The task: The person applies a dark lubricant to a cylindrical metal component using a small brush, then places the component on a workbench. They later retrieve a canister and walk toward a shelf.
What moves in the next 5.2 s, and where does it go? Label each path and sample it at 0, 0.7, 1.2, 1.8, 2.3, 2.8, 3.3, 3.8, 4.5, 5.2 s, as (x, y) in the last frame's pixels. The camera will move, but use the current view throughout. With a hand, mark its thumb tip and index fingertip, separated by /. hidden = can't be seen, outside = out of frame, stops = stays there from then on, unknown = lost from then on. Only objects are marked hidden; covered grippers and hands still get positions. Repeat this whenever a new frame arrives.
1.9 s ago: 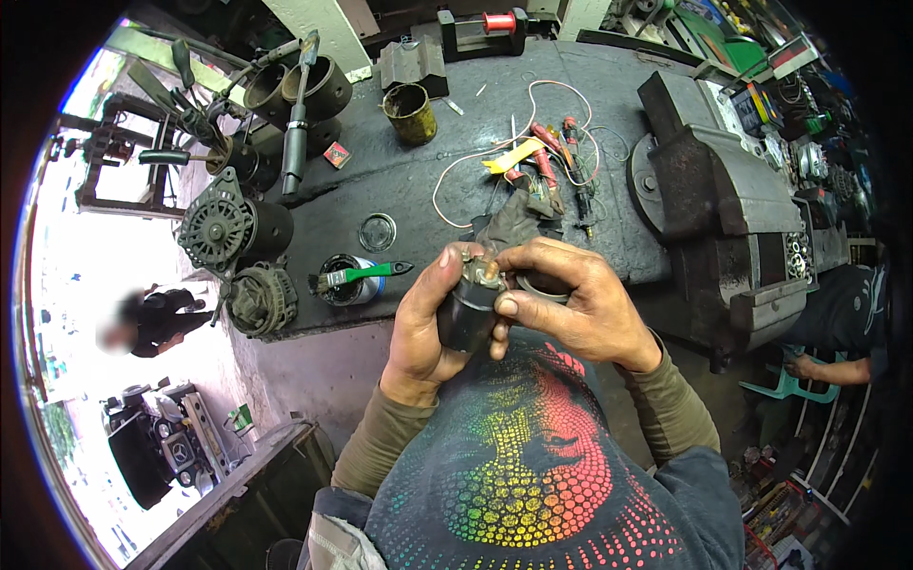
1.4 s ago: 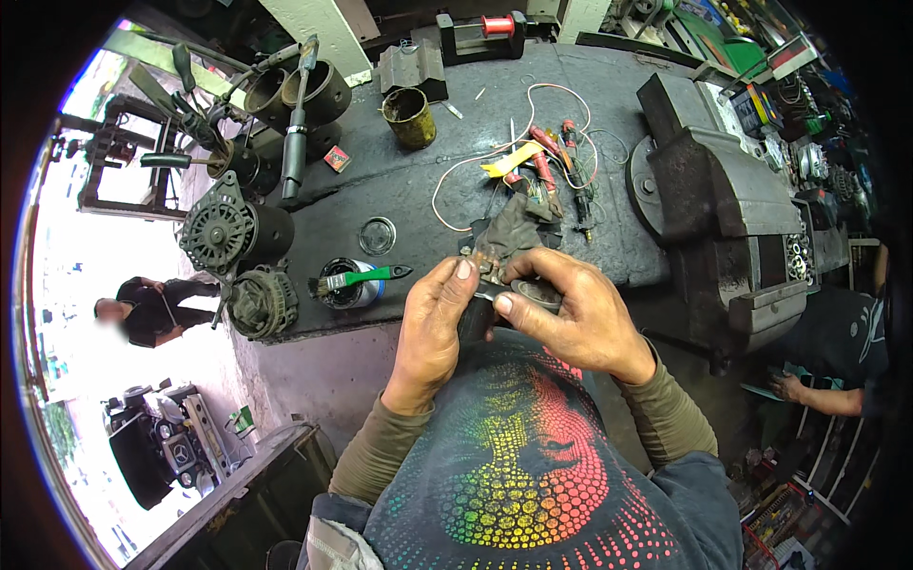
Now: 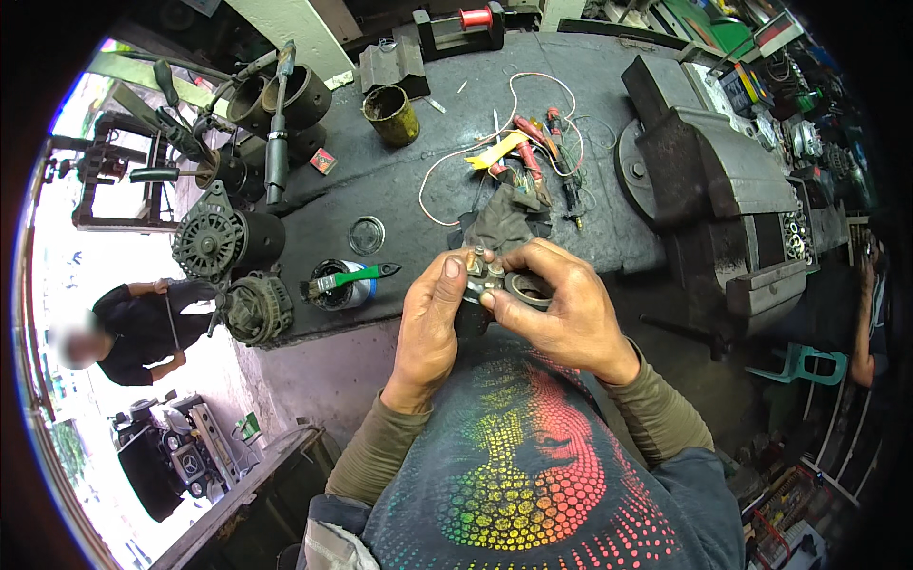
black cylindrical starter solenoid: (475, 299) (477, 305) (478, 308) (475, 308) (477, 301) (501, 290) (532, 265) (573, 251) (536, 250) (563, 267)
roll of black electrical tape: (529, 289) (545, 295) (549, 298) (549, 298) (549, 289) (563, 280) (577, 274) (604, 265) (627, 259) (610, 265)
left hand: (454, 258)/(485, 256) (458, 260)/(487, 257) (453, 262)/(496, 261) (449, 264)/(495, 262) (448, 255)/(496, 246) (485, 244)/(511, 254) (514, 239)/(526, 241) (559, 224)/(562, 223) (515, 183)/(550, 199) (570, 216)/(571, 227)
right hand: (489, 303)/(503, 265) (511, 312)/(515, 273) (516, 310)/(520, 279) (517, 309)/(524, 278) (516, 308)/(518, 273) (532, 293)/(538, 245) (542, 286)/(560, 251) (576, 275)/(596, 228) (592, 291)/(604, 195) (587, 265)/(598, 229)

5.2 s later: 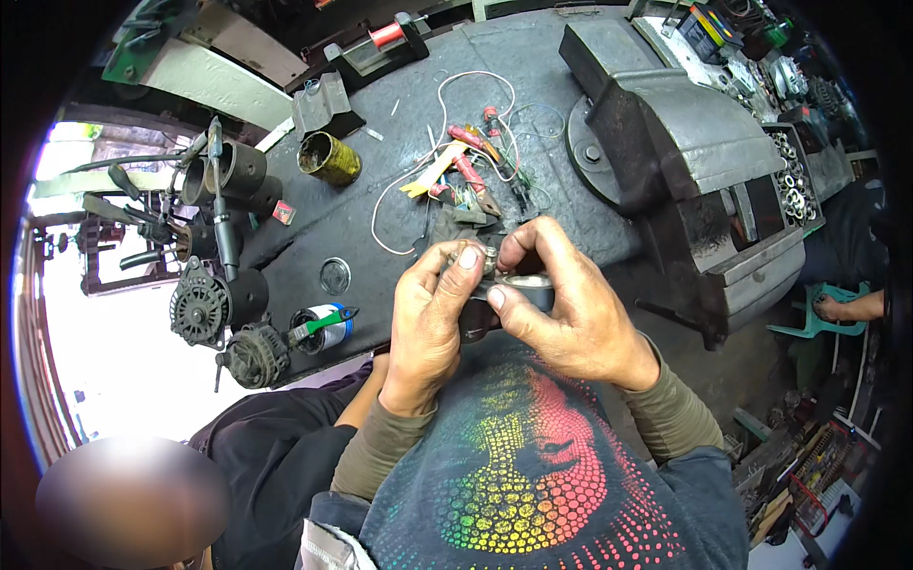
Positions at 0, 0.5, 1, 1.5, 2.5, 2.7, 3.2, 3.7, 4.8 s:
black cylindrical starter solenoid: (478, 299) (477, 312) (476, 319) (467, 327) (468, 329) (465, 331) (470, 338) (457, 362) (326, 373)
roll of black electrical tape: (526, 291) (543, 296) (550, 309) (545, 305) (544, 307) (543, 304) (539, 304) hidden hidden
left hand: (470, 249)/(489, 250) (453, 256)/(489, 264) (453, 262)/(488, 264) (445, 283)/(490, 274) (453, 294)/(483, 279) (444, 299)/(479, 276) (438, 301)/(491, 277) (481, 373)/(465, 330) (298, 347)/(330, 321)
right hand: (497, 297)/(510, 252) (513, 302)/(516, 277) (513, 317)/(512, 289) (499, 321)/(515, 292) (509, 315)/(518, 280) (504, 318)/(512, 283) (503, 321)/(511, 289) (485, 380)/(468, 342) (484, 195)/(488, 172)

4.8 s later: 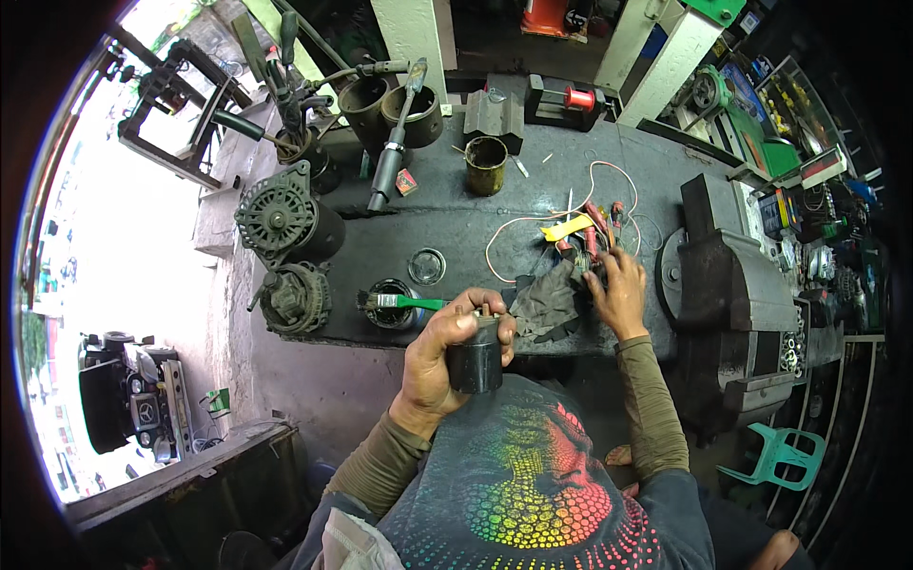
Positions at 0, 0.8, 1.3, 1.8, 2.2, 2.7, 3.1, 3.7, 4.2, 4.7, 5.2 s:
black cylindrical starter solenoid: (475, 355) (442, 364) (419, 357) (412, 350) (373, 337) (356, 336) (375, 337) (388, 330) (422, 314) (418, 325) (406, 339)
left hand: (467, 318)/(496, 310) (411, 356)/(419, 342) (381, 359)/(387, 342) (378, 358)/(379, 345) (341, 335)/(341, 323) (325, 335)/(324, 323) (343, 337)/(344, 325) (348, 319)/(352, 305) (387, 293)/(392, 281) (384, 301)/(394, 287) (369, 323)/(375, 296)
right hand: (594, 271)/(605, 255) (451, 394)/(451, 342) (433, 385)/(421, 333) (421, 381)/(419, 326) (381, 372)/(389, 320) (365, 369)/(373, 316) (383, 372)/(389, 316) (382, 366)/(399, 319) (406, 349)/(431, 312) (409, 359)/(436, 320) (407, 374)/(425, 321)

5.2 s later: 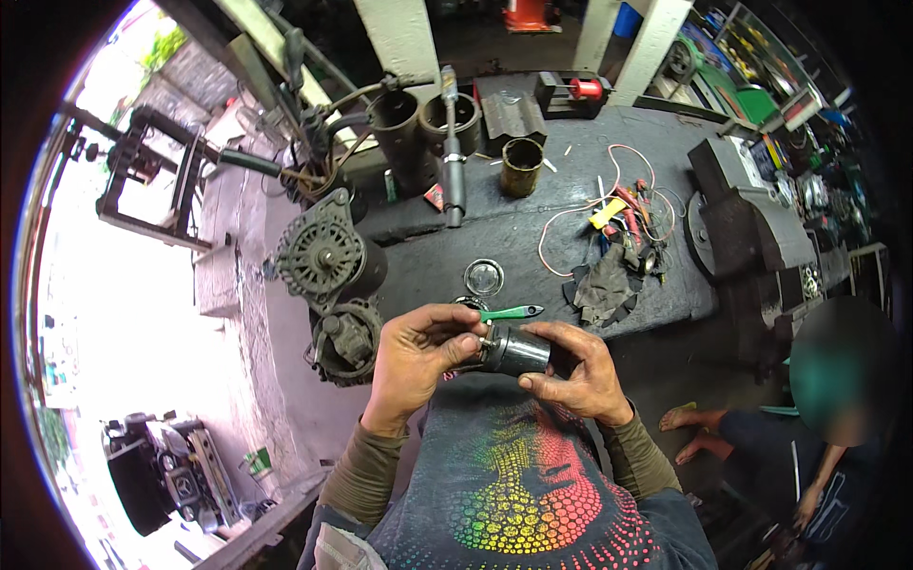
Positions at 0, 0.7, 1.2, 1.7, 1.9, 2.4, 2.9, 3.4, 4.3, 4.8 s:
black cylindrical starter solenoid: (516, 351) (503, 359) (504, 361) (495, 367) (490, 362) (419, 354) (409, 380) (407, 367) (426, 336) (433, 331)
green-handled paintbrush: (506, 313) (506, 313) (506, 313) (506, 313) (506, 313) (506, 313) (509, 307) (476, 326) (539, 291) (512, 318)
left hand: (477, 344)/(473, 315) (461, 351)/(463, 336) (460, 358)/(464, 340) (457, 352)/(464, 346) (453, 351)/(457, 343) (382, 357)/(382, 349) (380, 383)/(380, 377) (380, 372)/(379, 367) (394, 341)/(396, 334) (403, 334)/(403, 327)
right hand: (523, 385)/(526, 329) (510, 391)/(513, 334) (513, 395)/(515, 336) (511, 399)/(507, 339) (507, 394)/(504, 335) (529, 313)/(513, 313) (505, 311)/(503, 297) (482, 338)/(468, 322) (563, 280)/(549, 281) (536, 320)/(526, 308)

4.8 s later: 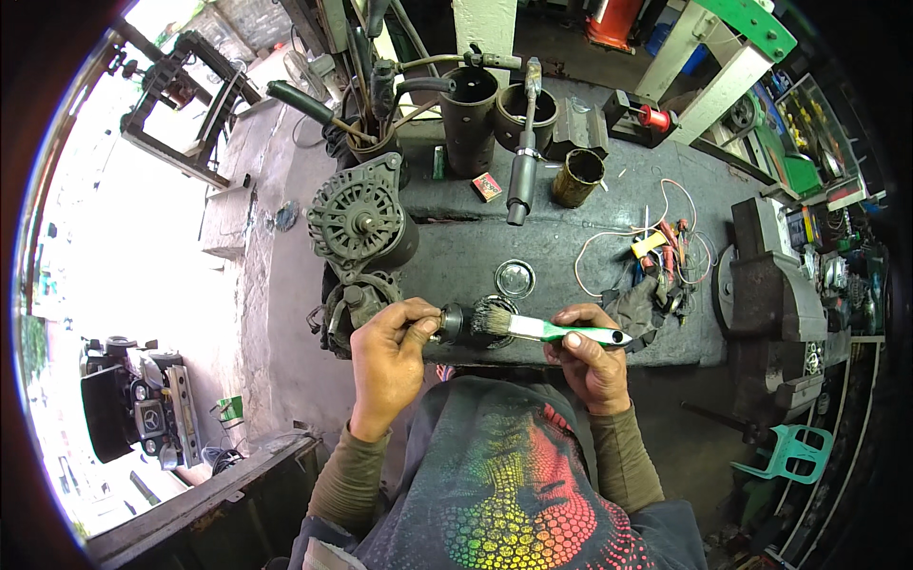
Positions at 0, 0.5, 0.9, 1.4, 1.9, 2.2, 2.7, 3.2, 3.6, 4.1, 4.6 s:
black cylindrical starter solenoid: (464, 325) (478, 320) (490, 323) (494, 333) (503, 344) (509, 351) (514, 360) (512, 360) (498, 346) (496, 341) (491, 329)
green-handled paintbrush: (551, 331) (559, 326) (582, 336) (600, 337) (569, 325) (567, 317) (601, 335) (583, 327) (576, 335) (609, 349) (579, 344)
left hand: (431, 321)/(433, 314) (444, 315)/(449, 308) (453, 316)/(457, 308) (456, 328)/(461, 319) (462, 342)/(463, 332) (468, 350)/(467, 341) (474, 363)/(473, 350) (474, 364)/(472, 348) (459, 335)/(459, 325) (453, 320)/(453, 318) (449, 305)/(450, 306)
right hand: (572, 338)/(563, 323) (586, 338)/(575, 321) (604, 344)/(594, 328) (616, 337)/(602, 322) (606, 321)/(588, 314) (599, 315)/(580, 312) (613, 317)/(594, 315) (619, 327)/(601, 318) (609, 331)/(589, 324) (629, 352)/(614, 334) (608, 356)/(597, 335)

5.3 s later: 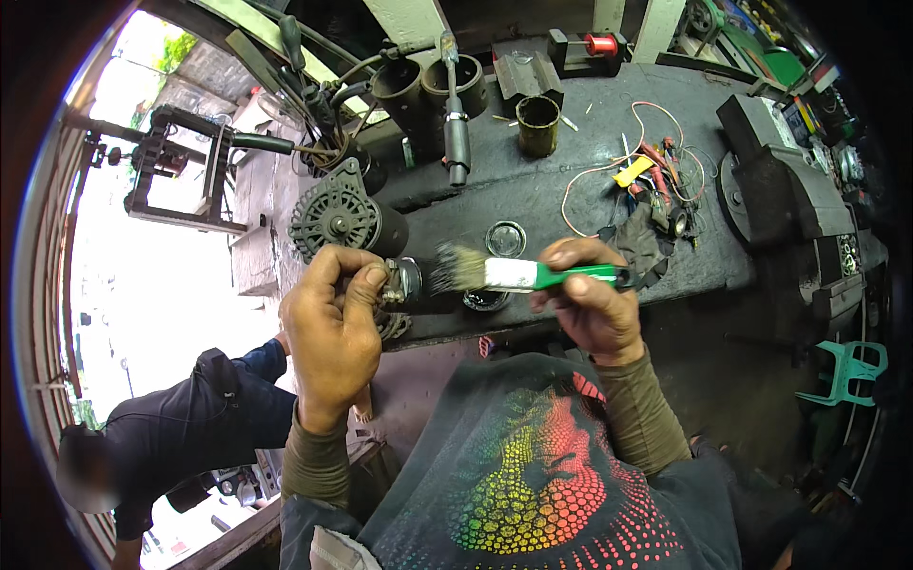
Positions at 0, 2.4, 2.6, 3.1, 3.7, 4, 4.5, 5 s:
black cylindrical starter solenoid: (425, 281) (425, 255) (417, 258) (381, 293) (385, 310) (387, 312) (403, 308) (407, 302)
green-handled paintbrush: (538, 275) (498, 299) (487, 300) (556, 257) (512, 288) (521, 278) (557, 259) (500, 295)
left hand: (374, 270)/(377, 272) (401, 294)/(398, 262) (381, 282)/(374, 259) (346, 306)/(344, 293) (362, 322)/(355, 310) (364, 322)/(358, 309) (375, 317)/(371, 305) (377, 302)/(372, 292)
right hand: (576, 288)/(558, 265) (478, 269)/(457, 267) (471, 271)/(445, 273) (552, 234)/(550, 253) (502, 296)/(501, 281) (507, 284)/(512, 271) (570, 246)/(566, 251) (525, 307)/(524, 285)

